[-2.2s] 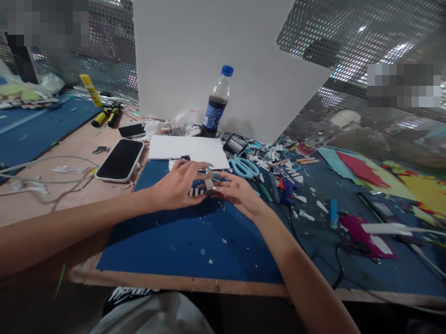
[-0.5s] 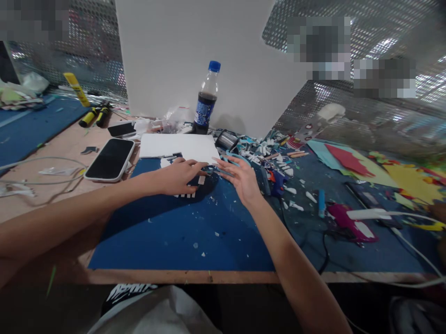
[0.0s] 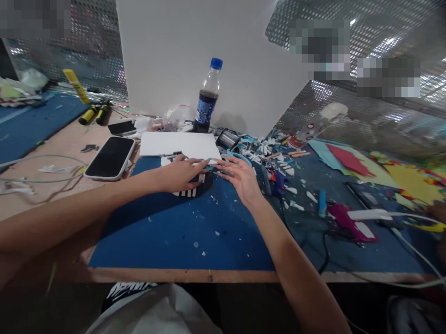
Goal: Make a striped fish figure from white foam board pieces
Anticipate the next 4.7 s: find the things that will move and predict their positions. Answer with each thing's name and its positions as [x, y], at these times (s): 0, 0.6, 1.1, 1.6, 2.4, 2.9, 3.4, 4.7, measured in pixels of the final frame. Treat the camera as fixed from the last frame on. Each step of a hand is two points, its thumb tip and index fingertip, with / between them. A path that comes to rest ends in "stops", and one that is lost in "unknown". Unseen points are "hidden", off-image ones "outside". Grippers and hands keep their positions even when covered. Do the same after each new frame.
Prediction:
left hand: [197, 182]/[209, 161] [197, 178]/[210, 153] [186, 172]/[208, 156] [175, 186]/[203, 171] [175, 169]/[190, 152] [176, 164]/[190, 155] [177, 168]/[192, 161] [186, 205]/[184, 172]
right hand: [226, 164]/[227, 158] [227, 163]/[228, 157] [232, 162]/[218, 165] [210, 179]/[218, 191] [219, 162]/[214, 160] [223, 160]/[223, 171] [219, 166]/[224, 169] [220, 172]/[218, 155]

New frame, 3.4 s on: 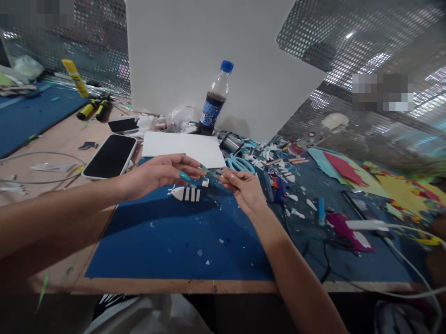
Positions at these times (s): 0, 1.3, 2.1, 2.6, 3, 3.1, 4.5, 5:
small white foam square: [205, 184] [205, 184] [206, 190] [205, 194] stops
left hand: [186, 174]/[200, 166] [190, 211]/[188, 176] [193, 206]/[198, 177] [189, 205]/[195, 179] [189, 202]/[194, 179] [189, 201]/[194, 179] [191, 200]/[197, 186] [191, 201]/[199, 192]
right hand: [227, 172]/[231, 175] [226, 178]/[225, 160] [213, 197]/[212, 175] [214, 200]/[210, 177] [223, 173]/[227, 188] [222, 175]/[227, 190] [212, 190]/[218, 186] [213, 194]/[216, 186]

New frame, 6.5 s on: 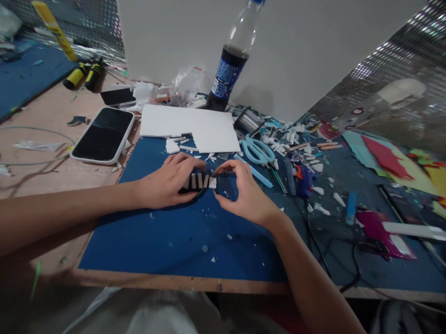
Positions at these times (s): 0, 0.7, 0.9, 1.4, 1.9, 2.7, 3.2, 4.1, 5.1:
left hand: [197, 190]/[205, 169] [198, 193]/[205, 184] [197, 194]/[205, 185] [196, 191]/[205, 185] [196, 191]/[204, 187] [194, 190]/[204, 187] [195, 188]/[204, 186] [196, 187]/[204, 186] [194, 191]/[204, 181]
right hand: [218, 192]/[219, 175] [220, 193]/[219, 173] [219, 193]/[219, 173] [216, 193]/[218, 165] [204, 200]/[212, 168] [202, 204]/[221, 161] [210, 197]/[219, 158] [219, 194]/[208, 173] [218, 194]/[215, 179]

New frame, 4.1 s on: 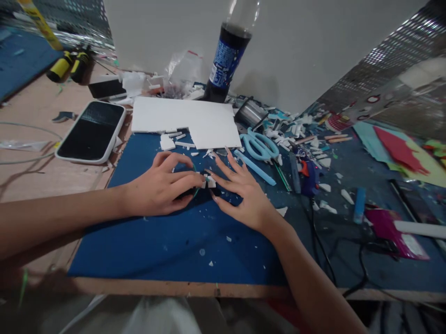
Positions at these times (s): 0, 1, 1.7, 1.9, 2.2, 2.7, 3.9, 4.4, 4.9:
left hand: [191, 187]/[200, 185] [190, 191]/[200, 181] [184, 190]/[195, 181] [172, 195]/[174, 172] [175, 202]/[171, 184] [175, 192]/[166, 181] [174, 185]/[198, 159] [179, 175]/[181, 145] [189, 185]/[194, 147]
right hand: [217, 193]/[206, 171] [216, 193]/[213, 177] [219, 190]/[213, 177] [219, 190]/[214, 177] [223, 188]/[216, 168] [244, 162]/[242, 177] [215, 169]/[223, 186] [249, 145]/[243, 152] [261, 138]/[243, 139]

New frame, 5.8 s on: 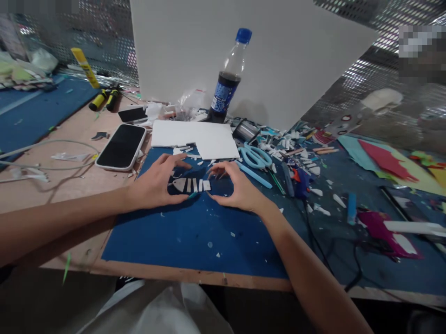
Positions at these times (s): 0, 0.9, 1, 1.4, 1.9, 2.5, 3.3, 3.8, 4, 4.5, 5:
left hand: [186, 194]/[189, 155] [189, 194]/[195, 158] [189, 194]/[195, 159] [189, 194]/[195, 160] [194, 195]/[198, 161] [195, 192]/[199, 161] [194, 193]/[198, 161] [180, 195]/[183, 166] [179, 192]/[182, 166] [190, 195]/[193, 164] [190, 193]/[195, 165]

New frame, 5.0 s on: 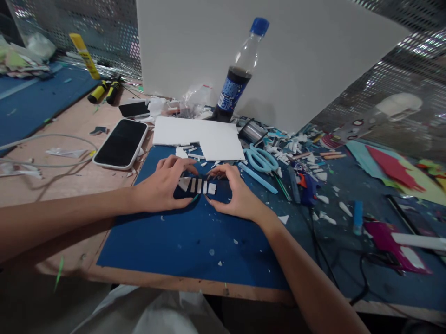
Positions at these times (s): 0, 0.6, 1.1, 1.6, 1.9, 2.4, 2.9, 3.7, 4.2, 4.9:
left hand: [192, 196]/[199, 167] [193, 195]/[199, 165] [192, 195]/[198, 166] [190, 193]/[196, 168] [190, 195]/[195, 167] [193, 192]/[189, 164] [204, 172]/[206, 160] [230, 164]/[238, 163] [241, 161]/[250, 150] [246, 165]/[250, 152]
right hand: [211, 197]/[210, 175] [211, 197]/[210, 175] [211, 197]/[211, 174] [212, 196]/[213, 172] [228, 184]/[234, 162] [233, 173]/[238, 163] [246, 175]/[240, 165] [282, 165]/[285, 158] [297, 161]/[310, 159] [273, 155]/[261, 173]

